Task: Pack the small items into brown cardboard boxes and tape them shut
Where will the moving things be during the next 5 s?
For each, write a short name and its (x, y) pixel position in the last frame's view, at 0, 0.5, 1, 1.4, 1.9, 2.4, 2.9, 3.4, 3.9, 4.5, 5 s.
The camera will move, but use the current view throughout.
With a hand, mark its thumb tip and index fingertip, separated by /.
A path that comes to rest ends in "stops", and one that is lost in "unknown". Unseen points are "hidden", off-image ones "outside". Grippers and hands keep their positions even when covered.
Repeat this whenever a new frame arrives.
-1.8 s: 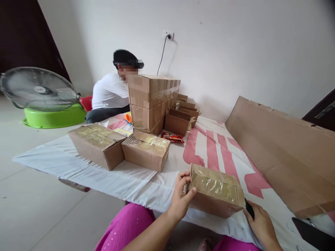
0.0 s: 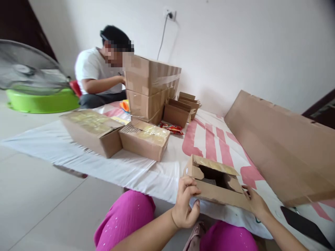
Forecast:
small taped cardboard box (held green carton): (216, 183) (214, 181) (214, 183) (214, 183) (214, 183) (214, 183) (214, 183) (214, 183) (215, 184) (219, 174) (217, 176)
small blue and white sticker: hidden hidden hidden (217, 235) (272, 216) (287, 232) (293, 240) (293, 240) (293, 240) hidden hidden
left hand: (196, 199)/(199, 192) (185, 173)/(186, 166) (184, 171)/(186, 172) (207, 233)/(214, 236) (209, 219)/(217, 220) (210, 220)/(217, 223) (183, 211)/(184, 209) (198, 163)/(195, 163) (206, 187)/(201, 172) (206, 163)/(199, 164) (206, 181)/(196, 170)
right hand: (244, 189)/(241, 188) (238, 195)/(235, 194) (229, 202)/(230, 205) (235, 220)/(220, 230) (267, 211)/(263, 221) (290, 233)/(294, 236) (270, 219)/(264, 217) (237, 211)/(233, 211) (234, 208)/(233, 210) (221, 179)/(216, 180) (235, 182)/(231, 181)

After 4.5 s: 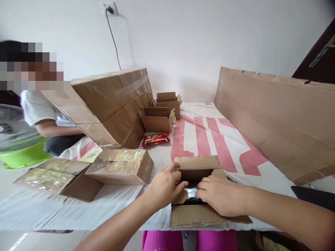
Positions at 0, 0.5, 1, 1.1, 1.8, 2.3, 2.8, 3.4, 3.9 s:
small taped cardboard box (held green carton): (203, 192) (203, 194) (204, 196) (203, 194) (188, 170) (181, 153) (162, 143) (149, 133) (149, 133)
small green and white carton: (192, 195) (192, 195) (192, 198) (192, 198) (237, 161) (209, 181) (195, 165) (209, 124) (199, 160)
left hand: (187, 182)/(180, 184) (186, 211)/(176, 195) (178, 212)/(176, 196) (176, 210)/(176, 196) (159, 168)/(161, 167) (155, 143)/(157, 142) (149, 133)/(145, 132) (202, 130)/(198, 117) (189, 167)/(188, 151)
right hand: (206, 199)/(202, 200) (228, 190)/(222, 191) (190, 200)/(191, 198) (197, 199)/(194, 197) (241, 170)/(239, 158) (218, 189)/(208, 173) (197, 168)/(197, 161) (214, 128)/(219, 118) (203, 166)/(205, 152)

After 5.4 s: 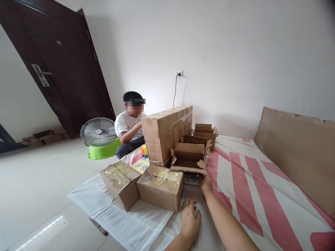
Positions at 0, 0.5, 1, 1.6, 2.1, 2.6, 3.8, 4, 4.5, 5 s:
small taped cardboard box (purple contents): (161, 187) (161, 187) (172, 204) outside outside outside outside outside outside outside
green utility knife: hidden hidden hidden hidden outside (246, 241) (277, 236) (282, 235) (259, 245) outside
left hand: (194, 213)/(196, 204) (197, 211)/(199, 205) outside/(223, 249) outside outside outside outside outside outside outside

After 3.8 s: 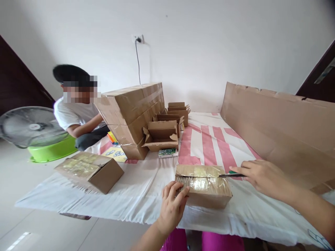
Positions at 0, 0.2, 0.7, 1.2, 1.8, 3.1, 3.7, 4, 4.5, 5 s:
small taped cardboard box (purple contents): (203, 185) (205, 185) (205, 187) (207, 187) (211, 187) (203, 191) (204, 193) (204, 193) (206, 196) (206, 197)
green utility knife: (222, 169) (225, 167) (213, 178) (246, 183) (255, 184) (245, 219) stops
left hand: (184, 195)/(190, 190) (184, 194)/(191, 190) (185, 195)/(192, 190) (190, 196)/(193, 191) (202, 191)/(198, 175) (193, 182)/(193, 184) (197, 192)/(198, 191) (196, 189)/(198, 191) (196, 187)/(198, 187) (196, 188)/(198, 188)

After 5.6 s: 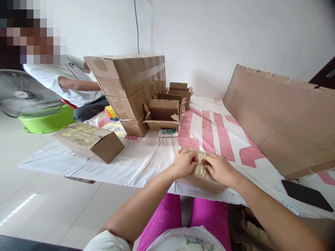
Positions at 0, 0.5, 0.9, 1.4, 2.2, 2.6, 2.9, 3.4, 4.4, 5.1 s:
left hand: (195, 163)/(197, 163) (195, 163)/(197, 164) (195, 163)/(197, 163) (194, 163)/(196, 163) (195, 165)/(199, 162) (197, 162)/(198, 166) (197, 159)/(198, 163) (197, 184)/(203, 185) (191, 161)/(192, 154) (193, 160)/(194, 153)
right hand: (207, 164)/(203, 165) (211, 172)/(208, 175) (207, 165)/(202, 164) (212, 163)/(206, 165) (209, 167)/(207, 166) (208, 165)/(206, 169) (215, 173)/(211, 173) (219, 165)/(219, 164) (201, 148)/(202, 151) (211, 163)/(209, 168)

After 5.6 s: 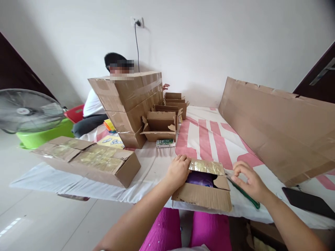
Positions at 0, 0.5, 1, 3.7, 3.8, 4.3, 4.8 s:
right hand: (233, 176)/(237, 179) (232, 170)/(233, 165) (271, 219)/(270, 216) (263, 207)/(262, 205) (254, 191)/(250, 187) (199, 169)/(198, 173) (198, 171)/(197, 174)

